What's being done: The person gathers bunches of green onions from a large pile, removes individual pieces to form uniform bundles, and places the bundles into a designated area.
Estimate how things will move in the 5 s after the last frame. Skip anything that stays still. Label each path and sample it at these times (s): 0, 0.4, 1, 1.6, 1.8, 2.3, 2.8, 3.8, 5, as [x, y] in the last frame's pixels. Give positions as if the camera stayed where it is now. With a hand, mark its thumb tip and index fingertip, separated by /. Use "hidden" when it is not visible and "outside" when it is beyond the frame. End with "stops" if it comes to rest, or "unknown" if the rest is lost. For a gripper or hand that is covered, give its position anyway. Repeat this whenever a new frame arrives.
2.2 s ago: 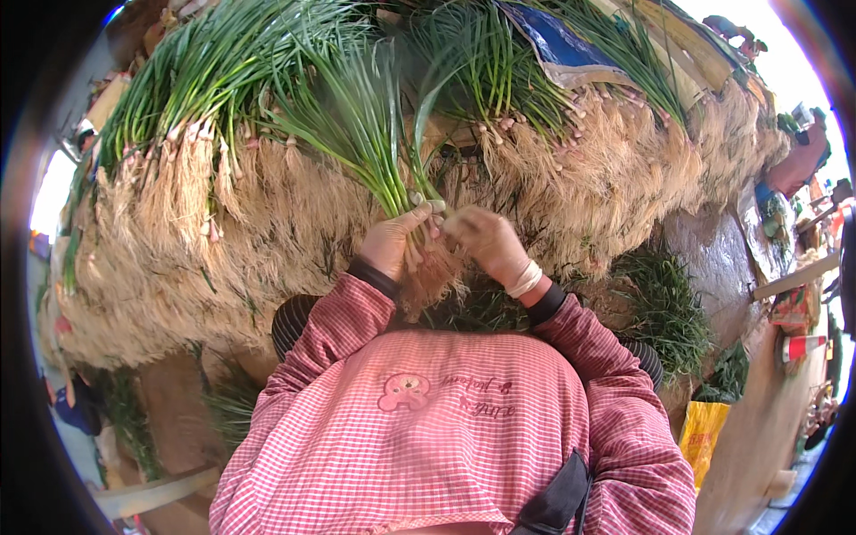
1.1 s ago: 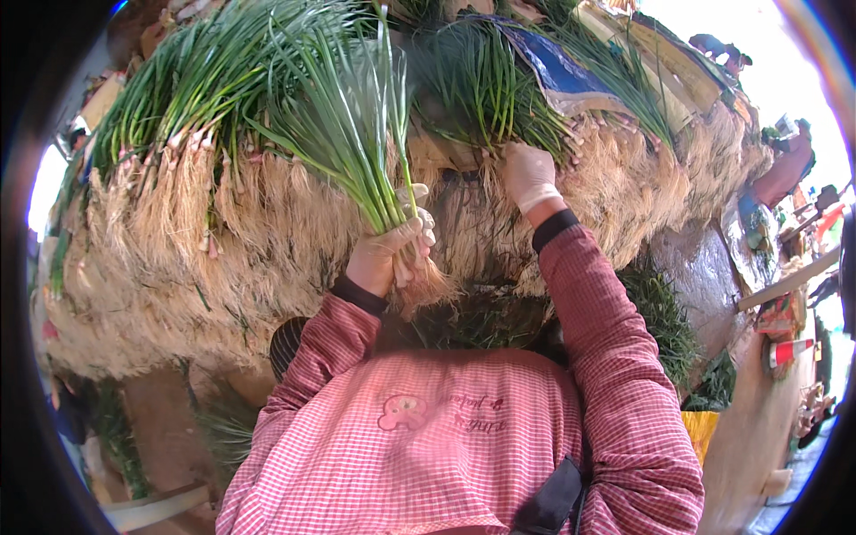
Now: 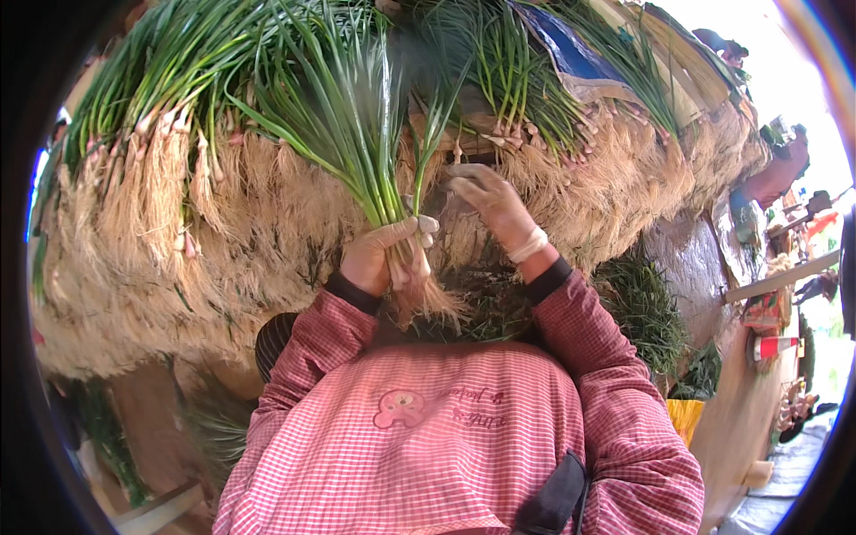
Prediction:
bunch of green onions: [374, 190] [378, 198] [362, 173] [375, 191] [370, 191] [373, 193] [379, 193] [361, 188] [376, 202]
single green onion: [445, 118] [445, 118] [454, 120] [409, 178] [409, 175] hidden hidden hidden hidden
single green onion: hidden hidden hidden hidden hidden hidden hidden [437, 150] [421, 182]
left hand: [406, 218]/[425, 223] [414, 240]/[430, 232] [400, 207]/[411, 190] [408, 221]/[417, 223] [404, 225]/[413, 234] [397, 238]/[409, 240] [412, 242]/[418, 249] [404, 234]/[405, 218] [420, 243]/[423, 233]
right hand: [457, 179]/[448, 176] [421, 193]/[416, 191] [463, 154]/[474, 152] [421, 205]/[423, 189] [442, 194]/[440, 175] [443, 210]/[441, 202] [461, 207]/[451, 194] [432, 193]/[424, 195] [433, 207]/[432, 203]

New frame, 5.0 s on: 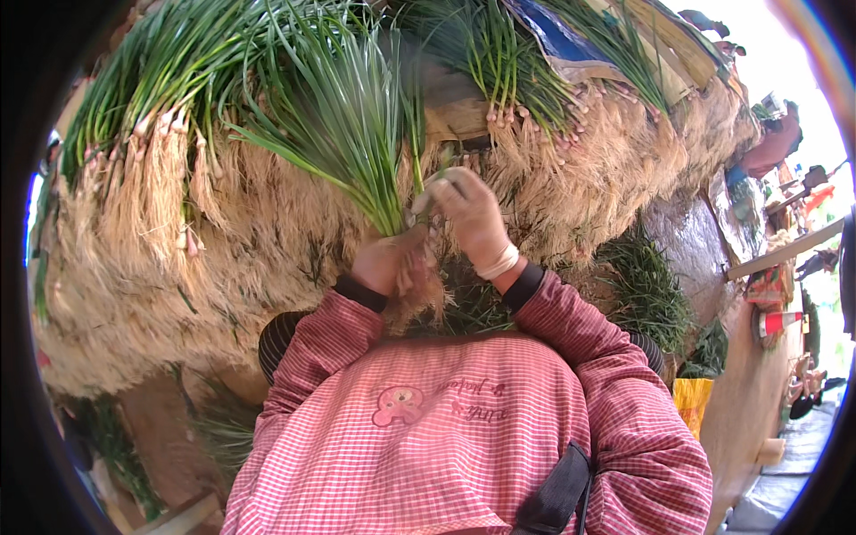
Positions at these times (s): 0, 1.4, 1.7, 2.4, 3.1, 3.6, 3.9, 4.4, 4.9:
bunch of green onions: [374, 190] [382, 196] [382, 205] [395, 229] [329, 161] [374, 165] [379, 183] stops
single green onion: hidden hidden hidden hidden [510, 58] [409, 151] [419, 159] hidden hidden
left hand: [420, 228]/[423, 218] [413, 235]/[427, 228] [406, 237]/[432, 222] [412, 269]/[437, 238] [382, 196]/[388, 160] [422, 196]/[433, 192] [437, 227]/[436, 220] [425, 229]/[434, 235] [416, 227]/[429, 221]
right hand: [431, 189]/[429, 186] [425, 169]/[427, 147] [506, 162]/[497, 172] [475, 220]/[478, 215] [499, 90]/[497, 90] [442, 223]/[445, 216] [427, 166]/[441, 159] [494, 152]/[482, 164] [509, 178]/[499, 189]

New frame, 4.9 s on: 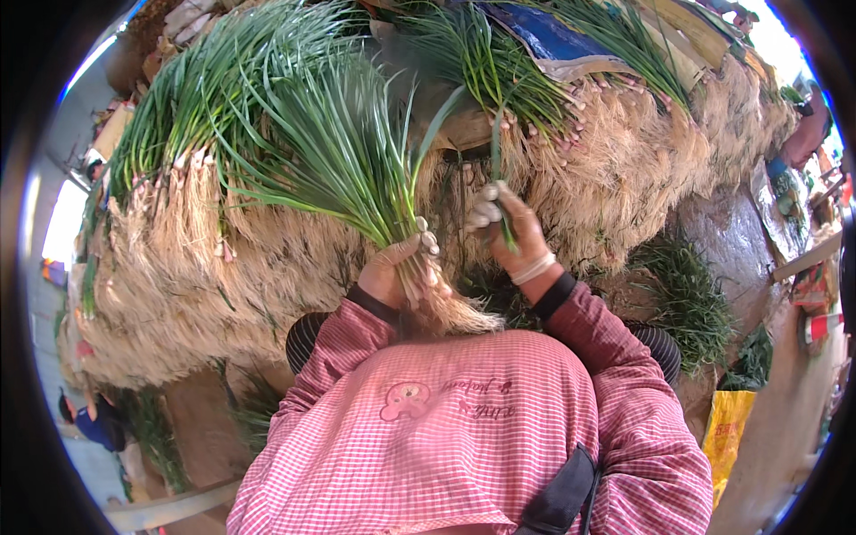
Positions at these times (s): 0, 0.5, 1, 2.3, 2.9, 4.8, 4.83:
bunch of green onions: [377, 203] [388, 213] [386, 225] [392, 234] [400, 226] [363, 202] [362, 203]
left hand: [409, 236]/[423, 229] [426, 243]/[440, 227] [420, 266]/[439, 225] [426, 274]/[446, 274] [438, 264]/[452, 267] [400, 226]/[416, 222] [400, 228]/[418, 226]
right hand: [500, 184]/[490, 195] [455, 252]/[446, 229] [480, 219]/[469, 205] [450, 214]/[453, 209] [457, 207]/[452, 208] [418, 257]/[434, 243] [419, 257]/[436, 247]

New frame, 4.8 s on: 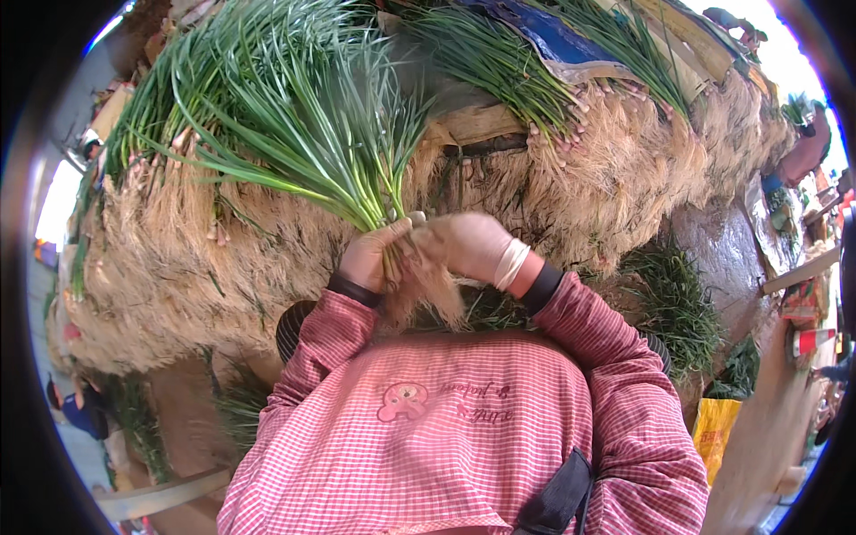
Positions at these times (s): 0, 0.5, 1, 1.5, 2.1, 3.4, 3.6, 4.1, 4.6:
bunch of green onions: [361, 190] [366, 203] [366, 218] [360, 223] [342, 191] [372, 201] [380, 198] [373, 205] [361, 216]
single green onion: hidden hidden hidden hidden hidden [450, 164] [421, 187] hidden hidden
left hand: [399, 218]/[417, 217] [394, 239]/[411, 239] [400, 260]/[408, 254] [393, 280]/[398, 256] [388, 227]/[392, 206] [411, 237]/[419, 215] [418, 235]/[437, 228] [407, 244]/[419, 250] [384, 264]/[403, 262]
right hand: [417, 248]/[433, 239] [403, 217]/[399, 206] [430, 168]/[432, 155] [466, 95]/[461, 97] [546, 146]/[553, 149] [460, 224]/[467, 225] [449, 237]/[459, 232] [463, 240]/[463, 239] [441, 145]/[444, 142]

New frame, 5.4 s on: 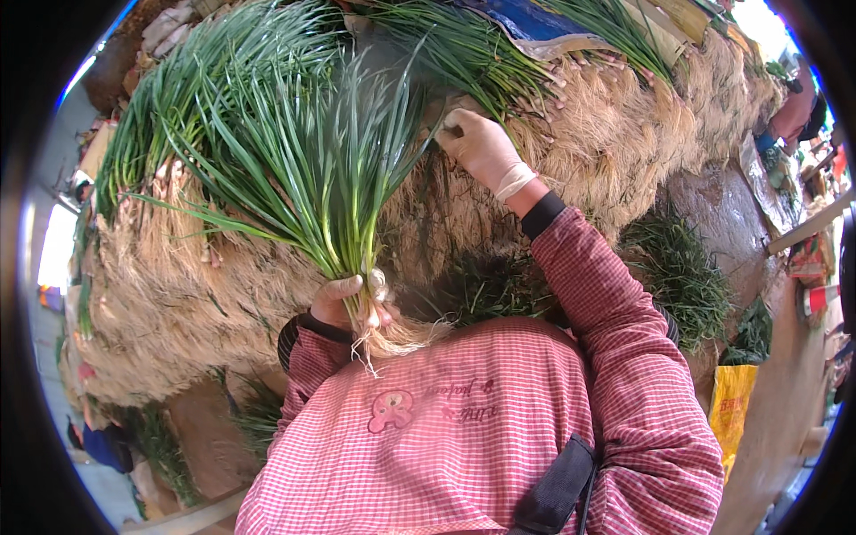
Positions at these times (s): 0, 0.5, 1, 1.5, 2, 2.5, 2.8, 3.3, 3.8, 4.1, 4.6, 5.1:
bunch of green onions: [341, 233] [344, 235] [344, 233] [332, 217] [370, 214] [354, 226] [303, 223] [355, 211] [356, 218] [356, 225] [350, 235] [367, 204]
single green onion: [500, 124] [500, 124] [500, 124] [506, 127] [416, 188] hidden hidden hidden hidden hidden hidden hidden
left hand: [354, 282]/[376, 265] [366, 278]/[382, 270] [364, 283]/[393, 253] [371, 276]/[379, 236] [412, 246]/[421, 222] [390, 273]/[414, 237] [351, 280]/[357, 237] [405, 246]/[411, 220] [403, 259]/[412, 233] [405, 272]/[423, 235] [398, 287]/[415, 229] [415, 230]/[419, 207]
right hand: [430, 138]/[438, 135] [406, 165]/[405, 157] [517, 221]/[512, 212] [523, 175]/[529, 174] [468, 244]/[451, 228] [488, 198]/[483, 190] [534, 138]/[538, 136] [438, 211]/[437, 203] [478, 190]/[474, 191] [533, 107]/[543, 88] [516, 133]/[507, 124] [503, 141]/[496, 133]

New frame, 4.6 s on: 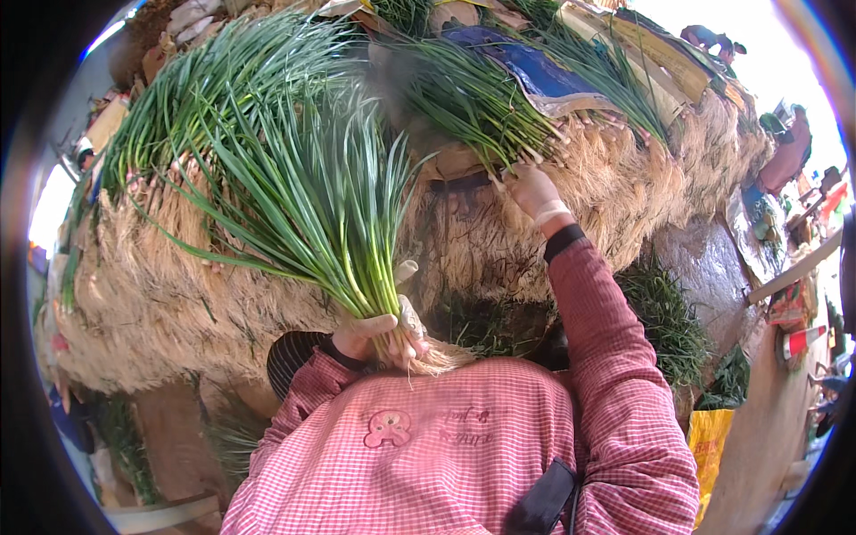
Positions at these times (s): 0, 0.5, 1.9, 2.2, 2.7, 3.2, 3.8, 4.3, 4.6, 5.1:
bunch of green onions: [353, 265] [370, 236] [374, 253] [375, 251] [371, 255] [368, 260] [367, 262] [376, 261] [387, 263] [390, 272]
single green onion: hidden hidden hidden [468, 188] [439, 210] [419, 234] [412, 246] hidden hidden hidden
left hand: [395, 319]/[414, 266] [413, 267]/[418, 245] [411, 285]/[429, 277] [405, 291]/[425, 275] [403, 295]/[413, 277] [397, 303]/[414, 288] [391, 312]/[397, 289] [406, 313]/[431, 293] [403, 301]/[433, 290] [412, 318]/[446, 287]
right hand: [513, 183]/[505, 174] [502, 191]/[496, 182] [413, 251]/[414, 246] [459, 233]/[464, 234] [447, 243]/[438, 242] [400, 270]/[407, 270] [464, 242]/[454, 250] [421, 241]/[422, 243] [431, 258]/[417, 273] [503, 215]/[508, 211]

